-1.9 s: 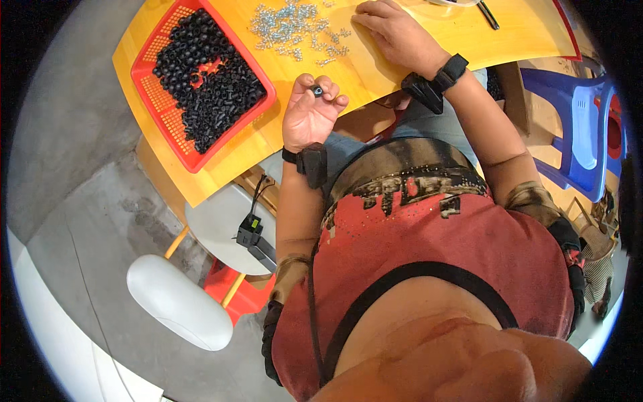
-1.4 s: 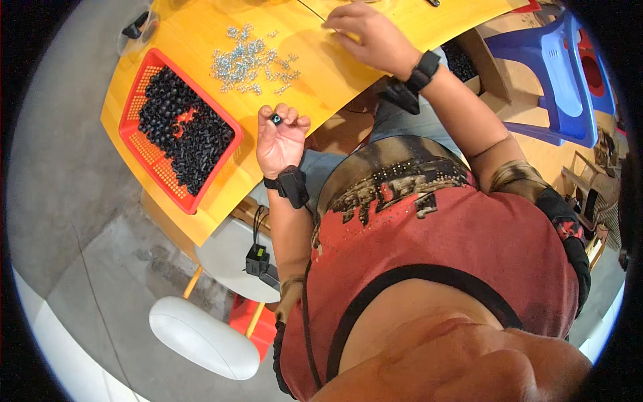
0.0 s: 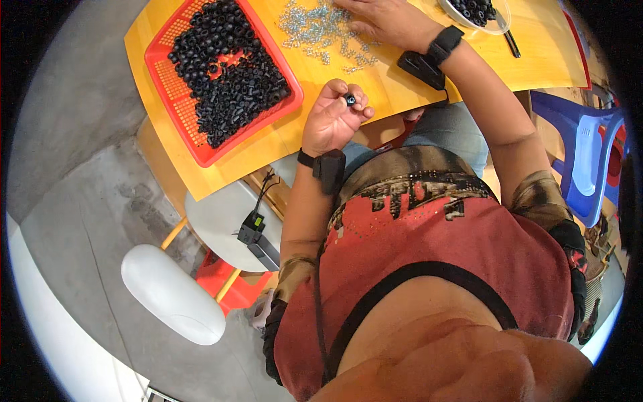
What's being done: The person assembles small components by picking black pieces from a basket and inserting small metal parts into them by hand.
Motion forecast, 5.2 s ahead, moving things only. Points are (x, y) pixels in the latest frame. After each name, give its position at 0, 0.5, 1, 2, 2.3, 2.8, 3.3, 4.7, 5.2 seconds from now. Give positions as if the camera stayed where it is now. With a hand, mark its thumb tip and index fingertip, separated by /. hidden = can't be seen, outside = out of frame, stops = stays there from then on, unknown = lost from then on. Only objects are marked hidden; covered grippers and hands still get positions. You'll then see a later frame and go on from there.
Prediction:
round black plastic cap with metal insert: (350, 100) (353, 102) (338, 91) (315, 86) (329, 86) (331, 88) (331, 84) (341, 90) (339, 84)
left hand: (339, 104)/(340, 91) (343, 105)/(345, 92) (326, 94)/(328, 82) (304, 90)/(305, 78) (317, 90)/(316, 79) (321, 93)/(322, 82) (320, 90)/(318, 79) (331, 96)/(336, 78) (329, 92)/(332, 74)
right hand: (351, 26)/outside (362, 34)/(350, 6) (385, 57)/(375, 35) (384, 59)/(377, 40) (391, 61)/(384, 42) (391, 59)/(385, 42) (383, 74)/(375, 61) (371, 23)/(370, 13) (372, 56)/(374, 51)

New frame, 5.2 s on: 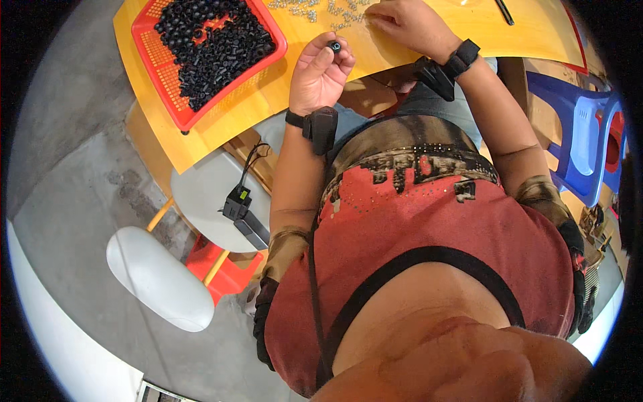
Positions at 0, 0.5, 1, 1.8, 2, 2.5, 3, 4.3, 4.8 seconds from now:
round black plastic cap with metal insert: (335, 46) (328, 48) (315, 52) (325, 67) (295, 86) (272, 72) (275, 71) (289, 69) (329, 52)
handful of small black plastic pegs: hidden hidden hidden hidden hidden hidden hidden (219, 2) outside
left hand: (323, 54)/(327, 36) (316, 54)/(317, 38) (308, 56)/(306, 41) (316, 76)/(316, 59) (287, 94)/(286, 76) (266, 85)/(259, 69) (270, 83)/(259, 68) (285, 79)/(277, 64) (318, 58)/(316, 42)
right hand: (371, 21)/(373, 17) (373, 24)/(360, 11) (360, 24)/(345, 11) (281, 15)/(265, 8) (237, 27)/(221, 18) (261, 41)/(227, 21) (259, 42)/(240, 28) (223, 9)/(218, 14) outside

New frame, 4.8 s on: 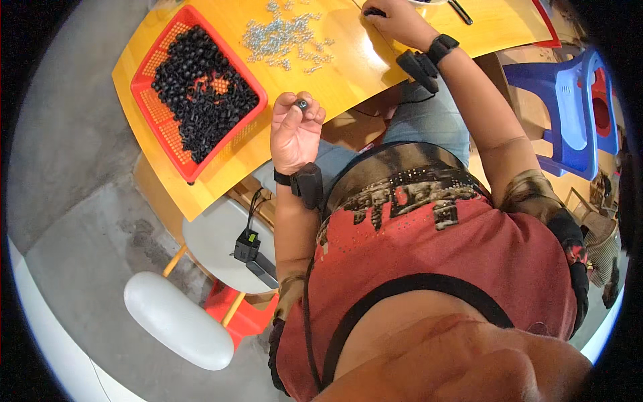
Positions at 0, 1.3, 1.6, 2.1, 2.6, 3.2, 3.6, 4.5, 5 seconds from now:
round black plastic cap with metal insert: (301, 105) (290, 97) (292, 94) (292, 97) (293, 98) (296, 99) (294, 101) (295, 99) (312, 90)
handful of small black plastic pegs: (375, 12) (377, 29) (377, 29) (377, 29) (377, 29) (377, 29) (377, 29) hidden hidden
left hand: (293, 112)/(289, 98) (281, 104)/(279, 92) (282, 102)/(279, 90) (284, 104)/(280, 93) (284, 106)/(281, 93) (288, 106)/(285, 95) (285, 107)/(283, 95) (287, 107)/(283, 93) (302, 97)/(299, 84)
right hand: (362, 18)/(365, 16) (373, 29)/(371, 11) (401, 44)/(401, 38) (383, 32)/(386, 31) (382, 24)/(387, 28) (390, 23)/(392, 24) (389, 32)/(391, 32) (376, 43)/(382, 38) (326, 91)/(327, 87)

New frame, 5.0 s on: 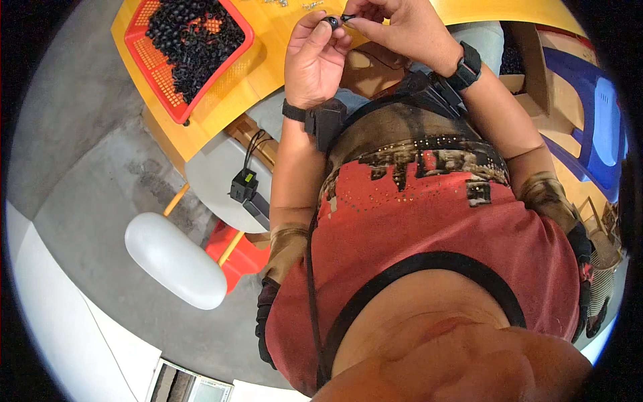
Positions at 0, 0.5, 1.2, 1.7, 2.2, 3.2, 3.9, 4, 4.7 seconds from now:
round black plastic cap with metal insert: (332, 22) (340, 20) stops
small black plastic peg: (348, 18) (354, 20) (352, 19) (360, 12) (356, 12) (350, 16) (350, 19) (357, 19) (355, 21)
left hand: (319, 29)/(316, 14) (329, 27)/(328, 12) stops
right hand: (349, 24)/(350, 20) (359, 27)/(360, 15) (357, 24)/(351, 16) (366, 14)/(356, 9) (362, 14)/(353, 11) (356, 18)/(346, 14) (358, 18)/(347, 14) (365, 19)/(355, 15) (362, 24)/(357, 17)

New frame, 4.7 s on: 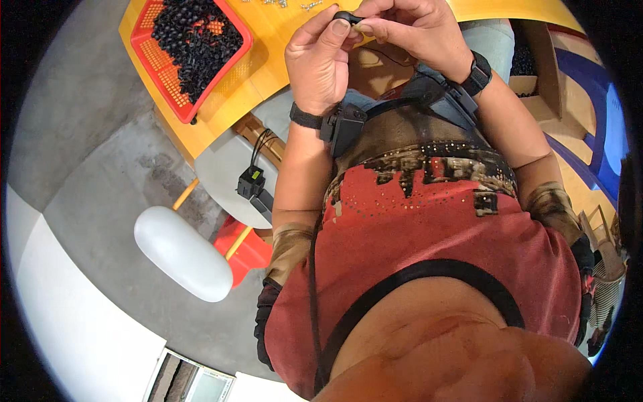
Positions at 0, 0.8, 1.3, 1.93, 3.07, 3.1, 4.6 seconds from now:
round black plastic cap with metal insert: (343, 18) (342, 21) (341, 21) (353, 34) (345, 47) (344, 47) (347, 53)
small black plastic peg: (357, 20) (354, 22) (355, 24) (364, 39) hidden hidden hidden
left hand: (331, 30)/(327, 9) (331, 30)/(328, 12) (334, 32)/(324, 12) (344, 35)/(318, 9) (339, 40)/(334, 14) (338, 42)/(334, 15) (336, 52)/(327, 27)
right hand: (363, 24)/(358, 16) (368, 18)/(354, 14) (360, 32)/(353, 22) (367, 45)/(334, 20) (352, 62)/(337, 43) (352, 63)/(338, 44) (353, 67)/(337, 52)

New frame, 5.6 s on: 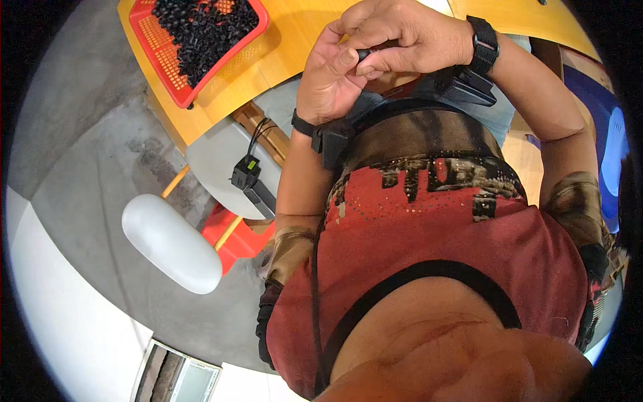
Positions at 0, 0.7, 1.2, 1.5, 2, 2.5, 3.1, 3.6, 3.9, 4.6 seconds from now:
round black plastic cap with metal insert: (362, 54) (364, 47) (365, 35) (358, 32) outside hidden hidden hidden hidden hidden
left hand: (348, 49)/(353, 21) (343, 41)/(357, 22) (342, 33)/(354, 18) (344, 30)/(347, 16) (345, 22)/(346, 15) (320, 19)/(319, 14) (325, 18)/(323, 15) (328, 19)/(327, 13) stops
right hand: (366, 71)/(352, 60) (371, 68)/(352, 50) (367, 54)/(346, 35) (364, 51)/(350, 28) outside outside outside outside outside outside

